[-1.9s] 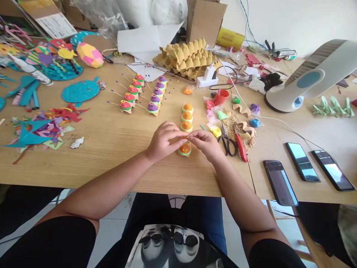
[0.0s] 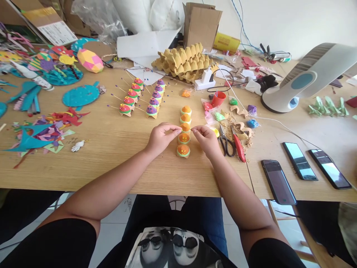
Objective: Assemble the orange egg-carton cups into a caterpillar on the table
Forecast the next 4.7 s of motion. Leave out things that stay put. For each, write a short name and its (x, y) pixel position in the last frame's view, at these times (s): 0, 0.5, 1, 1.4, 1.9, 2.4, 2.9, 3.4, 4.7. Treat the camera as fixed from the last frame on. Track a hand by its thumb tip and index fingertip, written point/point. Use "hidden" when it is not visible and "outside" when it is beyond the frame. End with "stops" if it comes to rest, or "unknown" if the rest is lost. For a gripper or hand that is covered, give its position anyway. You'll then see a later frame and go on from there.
left hand: (181, 130)/(181, 129) (180, 129)/(183, 127) (180, 130)/(184, 127) (179, 131)/(185, 127) (177, 130)/(182, 129) (177, 131)/(183, 129) (177, 130)/(183, 128) (176, 128)/(180, 126) (190, 128)/(192, 126)

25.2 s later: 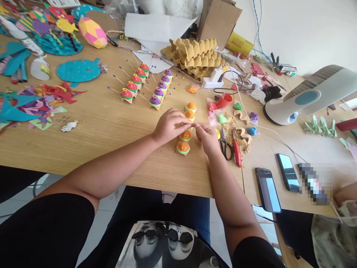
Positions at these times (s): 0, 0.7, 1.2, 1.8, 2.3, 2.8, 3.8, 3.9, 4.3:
right hand: (194, 122)/(189, 127) (199, 119)/(193, 126) (193, 124)/(191, 129) (199, 121)/(199, 129) (195, 123)/(195, 127) (197, 121)/(194, 128) (197, 120)/(192, 131) (195, 122)/(192, 130) (197, 122)/(194, 128)

